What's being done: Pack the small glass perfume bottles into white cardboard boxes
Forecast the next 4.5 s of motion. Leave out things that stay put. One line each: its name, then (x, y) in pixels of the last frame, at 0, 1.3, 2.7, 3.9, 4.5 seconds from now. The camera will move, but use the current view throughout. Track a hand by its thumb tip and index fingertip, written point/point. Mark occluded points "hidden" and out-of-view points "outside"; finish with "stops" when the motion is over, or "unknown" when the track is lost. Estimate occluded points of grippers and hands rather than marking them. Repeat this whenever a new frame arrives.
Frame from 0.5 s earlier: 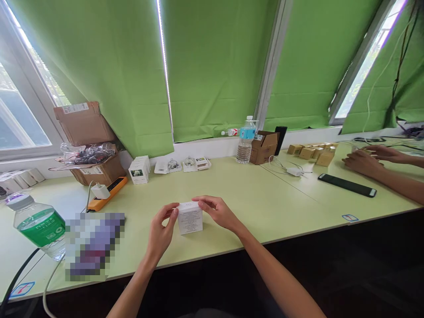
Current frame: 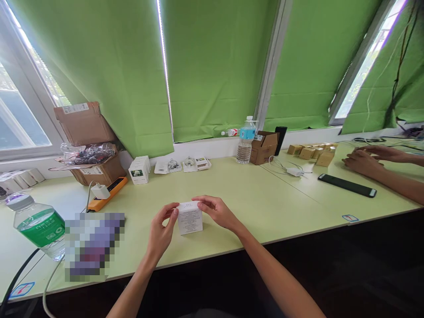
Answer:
left hand: (178, 212)/(180, 206) (178, 211)/(181, 206) (179, 212)/(187, 214) (186, 214)/(185, 201) (189, 219)/(184, 204)
right hand: (199, 205)/(193, 201) (198, 205)/(191, 203) (198, 217)/(194, 213) (197, 227)/(185, 205) (189, 231)/(186, 220)

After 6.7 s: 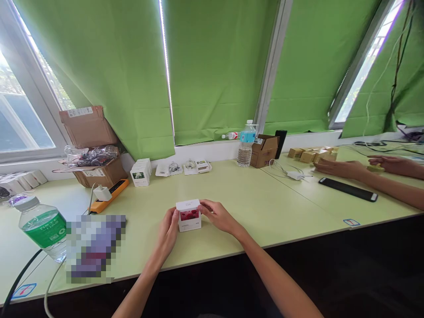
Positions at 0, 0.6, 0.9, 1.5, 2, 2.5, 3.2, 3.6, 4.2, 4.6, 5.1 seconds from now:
white box with red flower picture: (189, 216) (189, 215) (189, 216) (189, 216) (189, 215) (187, 216) (165, 198) (155, 190) (145, 182) (139, 179) (140, 180)
left hand: (179, 212)/(183, 209) (178, 212)/(184, 210) (178, 212)/(184, 209) (178, 212)/(183, 209) (177, 212)/(184, 209) (173, 211)/(174, 210) (163, 211)/(162, 223) (165, 218)/(163, 226) (163, 220)/(164, 222) (161, 222)/(163, 222) (167, 220)/(165, 222)
right hand: (200, 208)/(194, 205) (201, 207)/(194, 206) (201, 207)/(194, 205) (201, 207)/(194, 205) (201, 207)/(194, 206) (194, 221)/(192, 211) (170, 203)/(173, 198) (159, 194)/(164, 191) (147, 188)/(153, 184) (142, 186)/(149, 185) (174, 180)/(177, 179)

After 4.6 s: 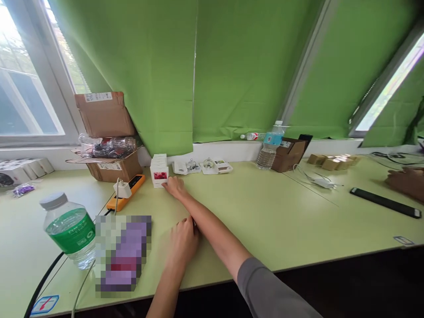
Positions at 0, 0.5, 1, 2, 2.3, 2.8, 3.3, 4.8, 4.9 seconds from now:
white carton with green flower picture: (223, 166) (223, 166) (223, 166) (234, 179) (241, 187) (259, 196) (273, 196) stops
small glass perfume bottle: (209, 164) (209, 164) (209, 164) (215, 178) (216, 186) (217, 195) hidden (187, 186) (191, 188)
flat white cardboard insert: (211, 170) (211, 170) (211, 171) (225, 187) (231, 196) (253, 208) (253, 203) stops
left hand: (193, 228)/(194, 227) (200, 226)/(196, 228) (200, 226)/(196, 231) (202, 226)/(197, 230) (206, 216)/(201, 213) (221, 207)/(212, 189) unknown
right hand: (162, 184)/(169, 184) (196, 180)/(197, 178) (203, 178)/(209, 172) (210, 198)/(217, 193) (215, 212)/(217, 204) (217, 230)/(218, 218) (217, 230)/(217, 220) (219, 217)/(215, 212) (223, 206)/(219, 204)

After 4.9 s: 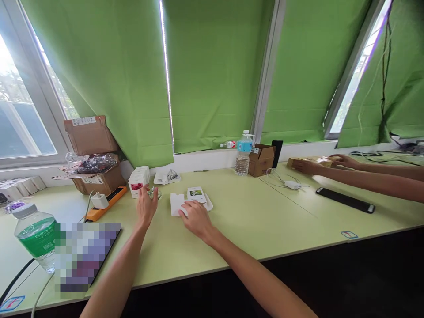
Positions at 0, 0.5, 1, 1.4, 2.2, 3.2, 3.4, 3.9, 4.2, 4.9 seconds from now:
white carton with green flower picture: (196, 194) (196, 192) (195, 198) (191, 199) (185, 209) (184, 213) (185, 211) stops
left hand: (159, 190)/(151, 185) (186, 212)/(184, 206) (184, 212)/(182, 206) (184, 212)/(183, 209) (182, 204)/(184, 202) (184, 216)/(186, 208) (184, 214)/(186, 208) (183, 214)/(186, 208) (181, 208)/(185, 208) (182, 209)/(186, 208)
right hand: (182, 210)/(183, 208) (192, 203)/(200, 193) (196, 201)/(199, 191) (193, 204)/(197, 191) (191, 208)/(188, 208) (193, 208)/(194, 211) (193, 212)/(195, 214) (193, 212)/(196, 215) (194, 209)/(195, 212) (192, 209)/(192, 213)

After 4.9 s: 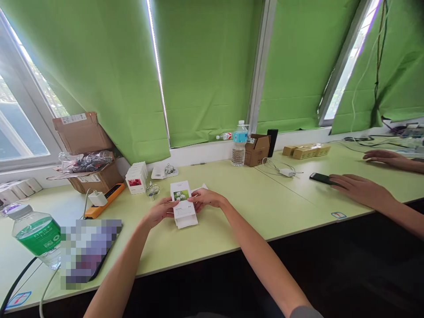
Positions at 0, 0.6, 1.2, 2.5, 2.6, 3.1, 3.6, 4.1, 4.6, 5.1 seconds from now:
left hand: (179, 202)/(183, 201) (173, 194)/(181, 196) (177, 197)/(184, 198) (177, 200)/(178, 199) (178, 200)/(177, 200) (177, 199)/(178, 198) (178, 202)/(180, 195) (176, 197)/(180, 193) (178, 198)/(183, 197) (174, 194)/(178, 196)
right hand: (189, 201)/(190, 205) (188, 200)/(189, 207) (185, 199)/(188, 210) (188, 200)/(189, 206) (188, 201)/(188, 206) (188, 201)/(189, 206) (189, 195)/(189, 200) (189, 192)/(189, 202) (187, 197)/(189, 207) (185, 199)/(188, 208)

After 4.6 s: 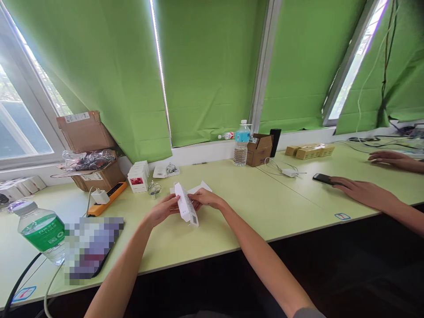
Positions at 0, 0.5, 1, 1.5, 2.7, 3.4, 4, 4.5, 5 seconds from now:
white carton with green flower picture: (186, 204) (181, 203) (182, 202) (182, 199) (178, 197) (184, 192) stops
left hand: (179, 197)/(185, 196) (176, 193)/(180, 195) (177, 193)/(181, 191) (177, 196)/(180, 193) (171, 191)/(173, 191) (175, 191)/(173, 182) (178, 195)/(177, 184) stops
right hand: (189, 196)/(191, 206) (186, 198)/(189, 208) (184, 200)/(187, 211) (187, 194)/(185, 203) (190, 205)/(183, 186) (189, 195)/(187, 182) (188, 198)/(185, 184) stops

